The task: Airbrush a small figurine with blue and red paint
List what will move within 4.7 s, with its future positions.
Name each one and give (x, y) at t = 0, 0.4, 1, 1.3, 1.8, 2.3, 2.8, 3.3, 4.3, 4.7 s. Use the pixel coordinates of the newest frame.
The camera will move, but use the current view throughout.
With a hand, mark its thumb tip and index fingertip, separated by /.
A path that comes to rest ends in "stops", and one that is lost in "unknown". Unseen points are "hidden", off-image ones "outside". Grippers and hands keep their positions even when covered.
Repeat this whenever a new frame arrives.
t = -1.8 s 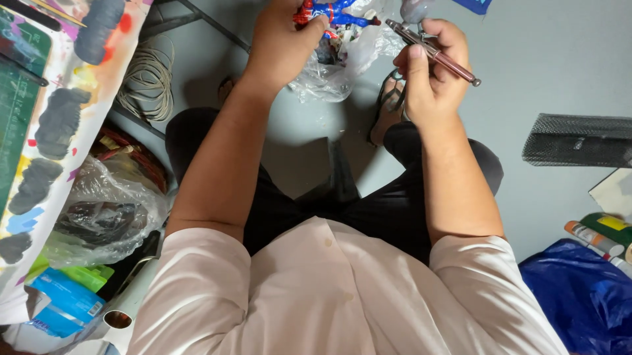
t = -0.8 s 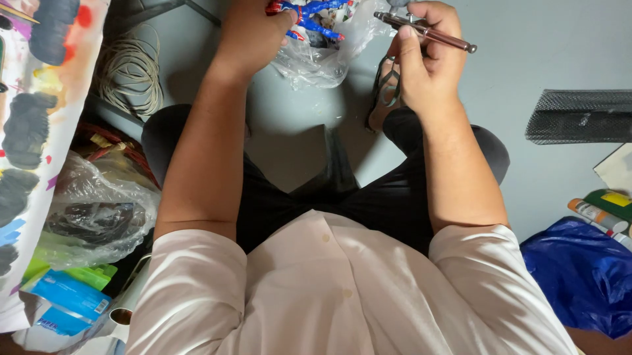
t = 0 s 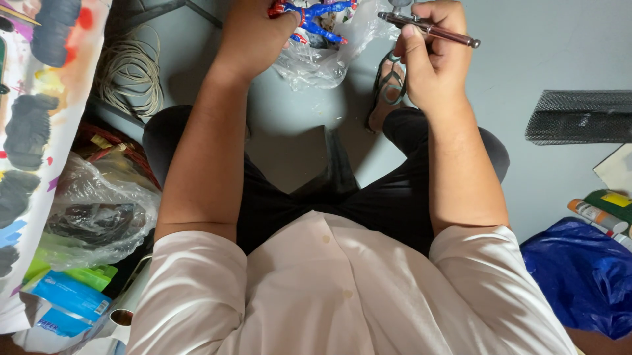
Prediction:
chrome airbrush with dark red handle: (428, 29) (429, 27) (427, 28) (426, 30) (432, 27) (441, 27) (446, 25) (447, 24) (439, 28) (439, 28)
left hand: (295, 15)/(293, 14) (294, 17)/(289, 16) (295, 18)/(290, 15) (295, 15)/(287, 17) (295, 18)/(278, 19) (296, 21)/outside (297, 21)/outside (296, 21)/outside (298, 18)/(304, 11) (298, 17)/(297, 20)
right hand: (410, 27)/(419, 19) (411, 25)/(421, 19) (408, 28)/(417, 17) (408, 29)/(417, 21) (414, 25)/(422, 20) (422, 27)/(430, 13) (428, 23)/(440, 15) (430, 22)/(440, 12) (421, 29)/(430, 15) (419, 27)/(429, 17)

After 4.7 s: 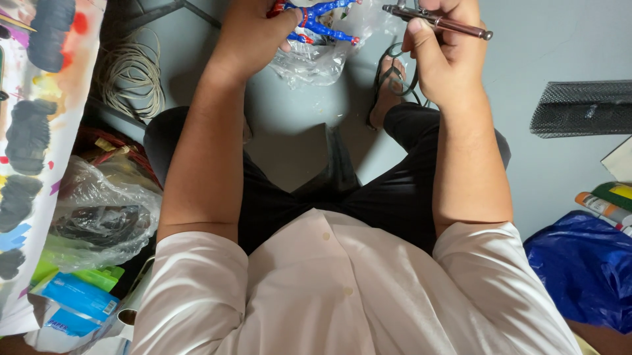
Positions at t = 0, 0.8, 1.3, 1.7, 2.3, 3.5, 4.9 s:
chrome airbrush with dark red handle: (436, 21) (436, 21) (428, 25) (424, 25) (418, 29) (418, 27) (412, 31)
left hand: (294, 15)/(294, 18) (296, 16)/(293, 23) (297, 17)/(296, 18) (297, 19)/(299, 21) (299, 19)/(296, 23) (300, 20)/(306, 18) (301, 20)/(302, 23)
right hand: (416, 21)/(426, 10) (418, 21)/(431, 10) (408, 24)/(421, 15) (405, 24)/(416, 14) (399, 30)/(409, 21) (399, 27)/(407, 16) (394, 32)/(403, 19)

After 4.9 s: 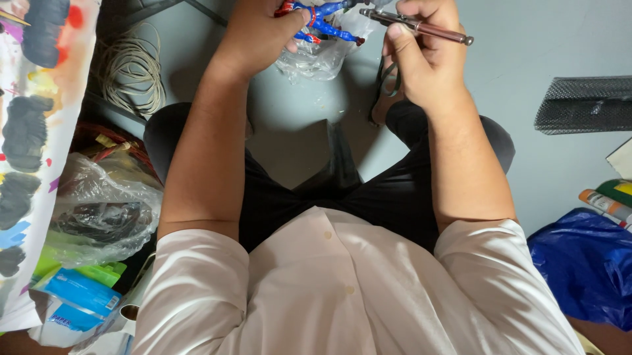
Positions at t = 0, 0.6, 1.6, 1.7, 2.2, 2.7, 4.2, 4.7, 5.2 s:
left hand: (302, 14)/(303, 17) (302, 14)/(302, 18) (304, 22)/(301, 13) (302, 23)/(299, 11) (303, 25)/(299, 20) (304, 30)/(307, 14) unknown
right hand: (397, 27)/(406, 13) (387, 32)/(395, 24) (395, 26)/(406, 12) (395, 26)/(404, 13) (388, 29)/(397, 18) stops

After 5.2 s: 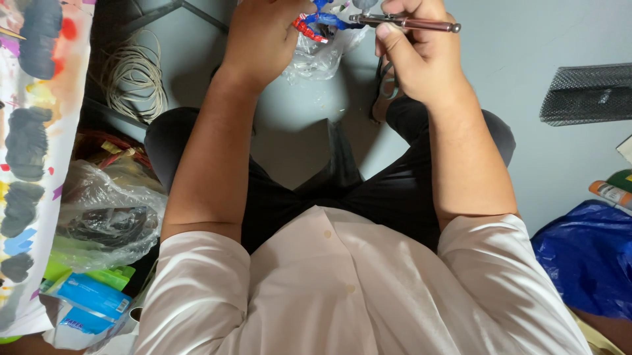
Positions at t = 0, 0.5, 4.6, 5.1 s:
blue and red action figurine: (314, 18) (313, 17) (315, 4) (316, 5)
chrome airbrush with dark red handle: (404, 23) (409, 18) (422, 6) (443, 3)
left hand: (292, 25)/(306, 14) (290, 25)/(305, 13) (293, 17)/(285, 1) unknown
right hand: (385, 25)/(391, 13) (392, 22)/(395, 11) (402, 12)/(404, 28) outside/(410, 30)

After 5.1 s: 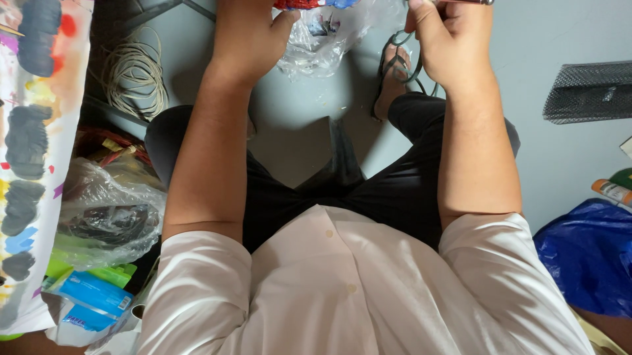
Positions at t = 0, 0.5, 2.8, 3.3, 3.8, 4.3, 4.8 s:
blue and red action figurine: (318, 3) (318, 3) hidden hidden (315, 3) outside outside
chrome airbrush with dark red handle: (446, 1) (432, 2) (426, 3) (421, 6) outside stops
right hand: outside/(413, 28) (410, 4)/(410, 32) (404, 9)/(403, 37) (398, 8)/(396, 38) outside/(409, 29) (408, 5)/outside outside

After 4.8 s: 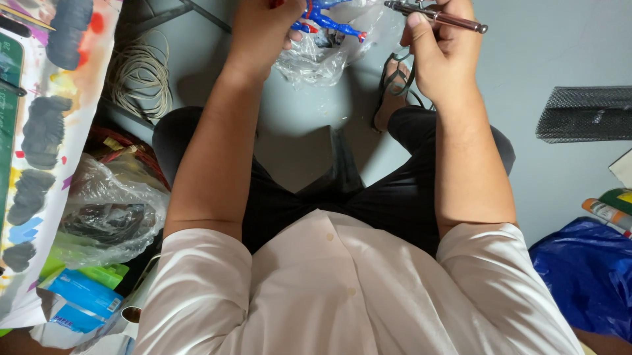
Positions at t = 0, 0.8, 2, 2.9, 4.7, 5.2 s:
blue and red action figurine: (315, 11) (318, 18) (318, 27) (319, 26) hidden hidden
chrome airbrush with dark red handle: (434, 16) (406, 32) (403, 29) (402, 31) (434, 28) (446, 21)
left hand: (298, 2)/(297, 2) (300, 2)/(293, 15) (298, 17)/(274, 29) (304, 12)/(276, 28) unknown
right hand: (415, 15)/(423, 12) (391, 29)/(400, 25) (387, 30)/(394, 23) (385, 33)/(390, 25) (404, 23)/(404, 44) (416, 19)/(429, 10)

